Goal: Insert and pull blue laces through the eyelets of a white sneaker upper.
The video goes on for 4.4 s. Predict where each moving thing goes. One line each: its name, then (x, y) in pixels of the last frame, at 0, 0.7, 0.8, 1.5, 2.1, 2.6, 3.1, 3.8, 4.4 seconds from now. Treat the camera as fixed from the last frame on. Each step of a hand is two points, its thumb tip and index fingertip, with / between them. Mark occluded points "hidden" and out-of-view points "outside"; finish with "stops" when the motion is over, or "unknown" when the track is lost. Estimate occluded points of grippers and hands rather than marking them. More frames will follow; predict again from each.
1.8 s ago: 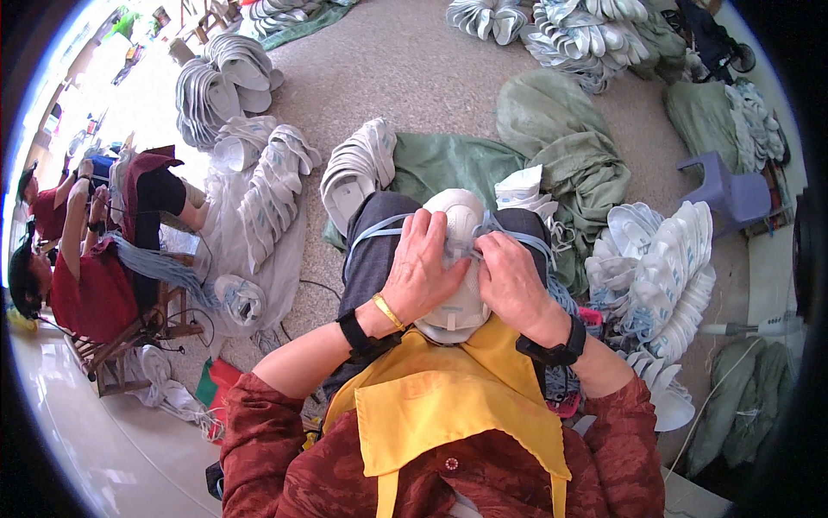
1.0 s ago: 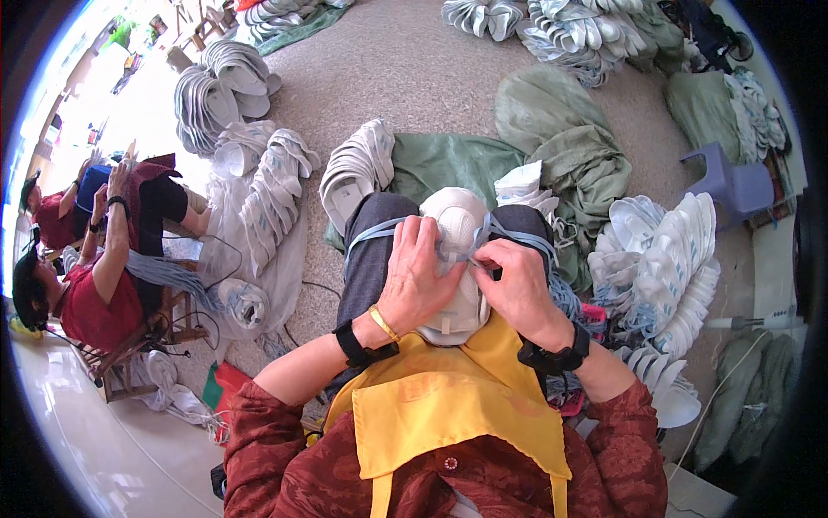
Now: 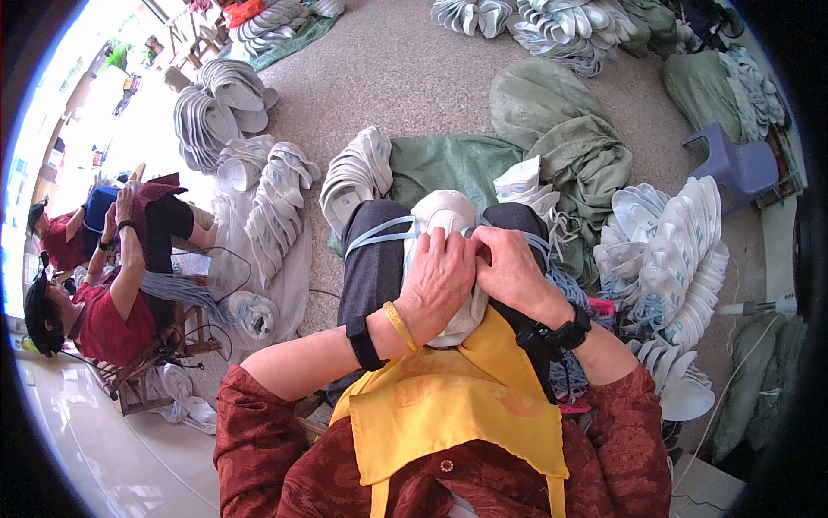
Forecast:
light blue shoelace: (466, 234) (468, 233) (468, 233) (449, 254) (442, 256) (444, 260) (443, 258) (445, 241) (445, 239)
left hand: (455, 268)/(460, 247) (448, 271)/(455, 251) (449, 271)/(454, 250) (379, 303)/(383, 289) (427, 294)/(416, 263) (429, 271)/(430, 231) (425, 265)/(428, 238) (432, 248)/(427, 239) (426, 241)/(418, 234)
right hand: (473, 253)/(474, 250) (466, 254)/(473, 251) (464, 255)/(470, 251) (463, 264)/(472, 255) (442, 281)/(439, 271) (452, 271)/(444, 252) (448, 267)/(444, 248) (455, 246)/(454, 238) (455, 245)/(454, 238)

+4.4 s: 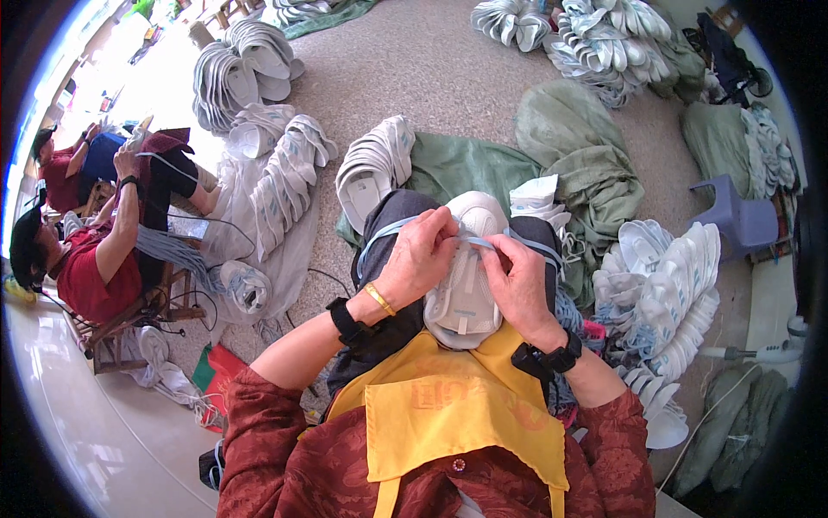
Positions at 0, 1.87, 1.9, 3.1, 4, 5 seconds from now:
light blue shoelace: (474, 241) (468, 259) (468, 260) (460, 246) (472, 250) (493, 280)
left hand: (453, 240)/(447, 232) (452, 267)/(458, 250) (451, 266)/(458, 250) (454, 252)/(454, 243) (463, 261)/(465, 244) (463, 274)/(466, 251)
right hand: (483, 249)/(483, 242) (466, 268)/(471, 253) (466, 268)/(471, 252) (464, 269)/(465, 257) (479, 265)/(479, 256) (528, 335)/(537, 340)

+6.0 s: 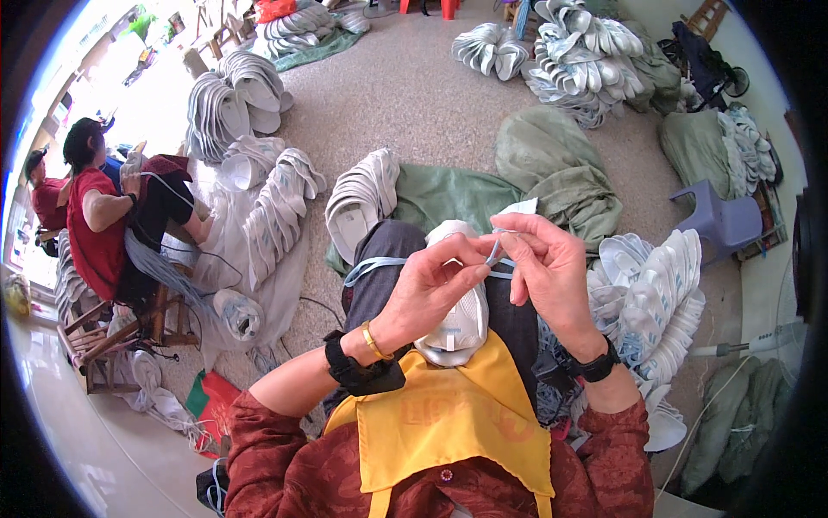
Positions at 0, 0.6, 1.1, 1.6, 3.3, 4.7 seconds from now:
light blue shoelace: (493, 256) (487, 249) (486, 254) (464, 273) (478, 299) (452, 284)
left hand: (484, 272)/(481, 272) (478, 260)/(473, 263) (478, 265)/(473, 269) (451, 291)/(455, 258) (441, 322)/(434, 306) (275, 318)/(267, 322)
right hand: (506, 234)/(495, 224) (505, 246)/(489, 241) (483, 264)/(477, 256) (494, 241)/(493, 247) unknown

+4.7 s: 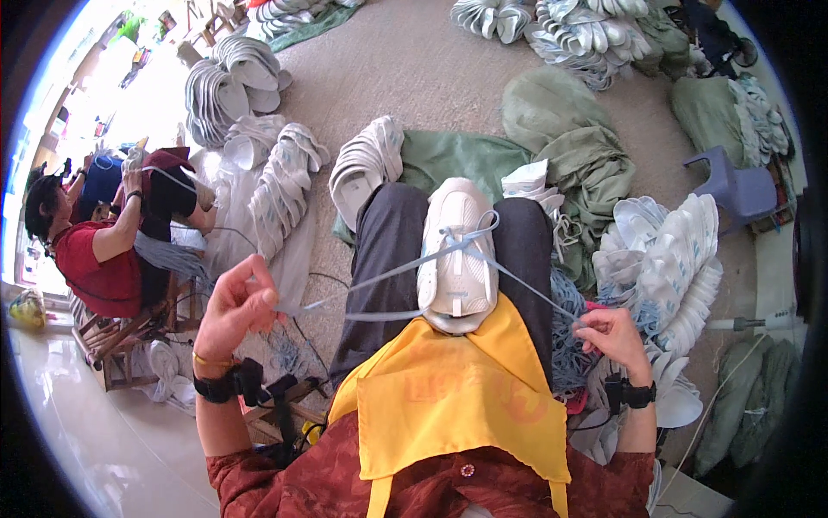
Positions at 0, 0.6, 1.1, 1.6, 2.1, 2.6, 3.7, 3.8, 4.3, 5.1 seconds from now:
left hand: (272, 290)/(266, 294) (390, 260)/(386, 255) (457, 232)/(448, 223) (440, 236)/(430, 234) (440, 231)/(437, 232) (439, 226)/(437, 234) (434, 238)/(432, 226) (435, 238)/(439, 228) (445, 254)/(433, 249) (402, 284)/(388, 282)
right hand: (581, 333)/(576, 328) (513, 446)/(472, 422) (502, 250)/(494, 230) (494, 232)/(487, 224) (489, 212)/(486, 215) (487, 203)/(488, 212) (512, 272)/(515, 275) (526, 282)/(531, 285) (513, 254)/(515, 237) (476, 258)/(487, 257)

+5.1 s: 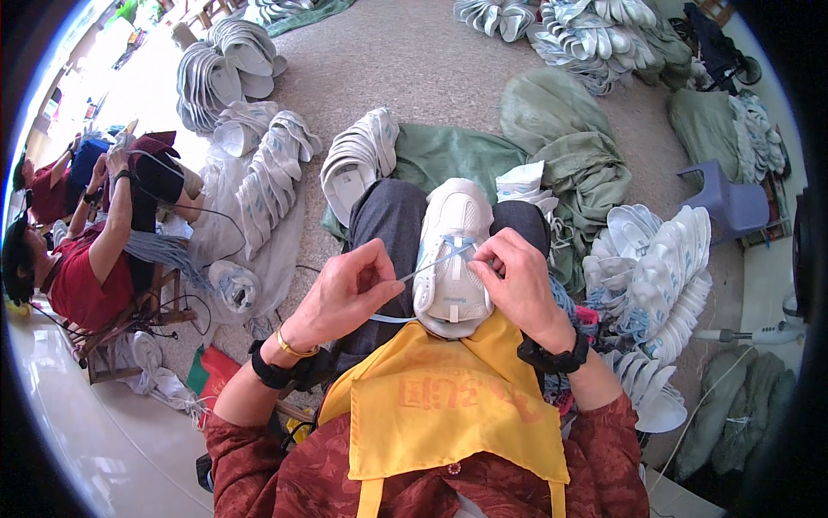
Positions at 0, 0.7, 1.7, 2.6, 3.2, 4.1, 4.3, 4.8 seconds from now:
left hand: (398, 289)/(383, 286) (380, 286)/(372, 282) (171, 253)/(167, 252) (106, 235)/(102, 236) (275, 274)/(270, 273) (412, 241)/(402, 240) (419, 240)/(406, 237) (428, 240)/(408, 236)
right hand: (474, 264)/(485, 263) (506, 282)/(504, 276) (692, 301)/(692, 296) (733, 303)/(732, 301) (615, 272)/(610, 278) (469, 244)/(458, 227) (489, 241)/(476, 230) (507, 263)/(499, 259)

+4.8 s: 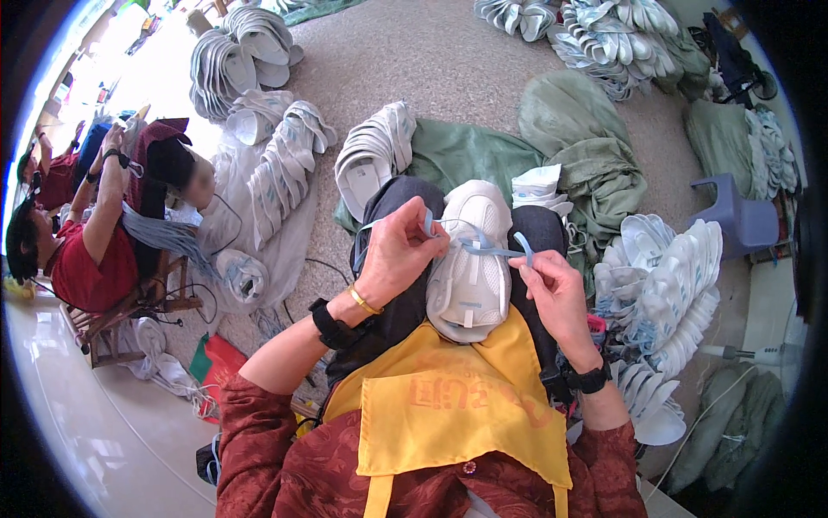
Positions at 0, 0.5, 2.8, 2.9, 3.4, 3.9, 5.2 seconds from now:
light blue shoelace: (479, 247) (479, 247) (473, 244) (474, 243) (469, 239) (461, 239) (492, 259)
left hand: (443, 241)/(423, 236) (450, 242)/(435, 234) (448, 245)/(446, 240) (448, 247)/(446, 242) (452, 258)/(451, 238) (448, 253)/(448, 241) (475, 277)/(485, 261)
right hand: (522, 268)/(514, 264) (517, 256)/(512, 251) (502, 267)/(501, 257) (495, 274)/(494, 266) (498, 261)/(494, 251) (461, 257)/(464, 254) (526, 244)/(530, 248)

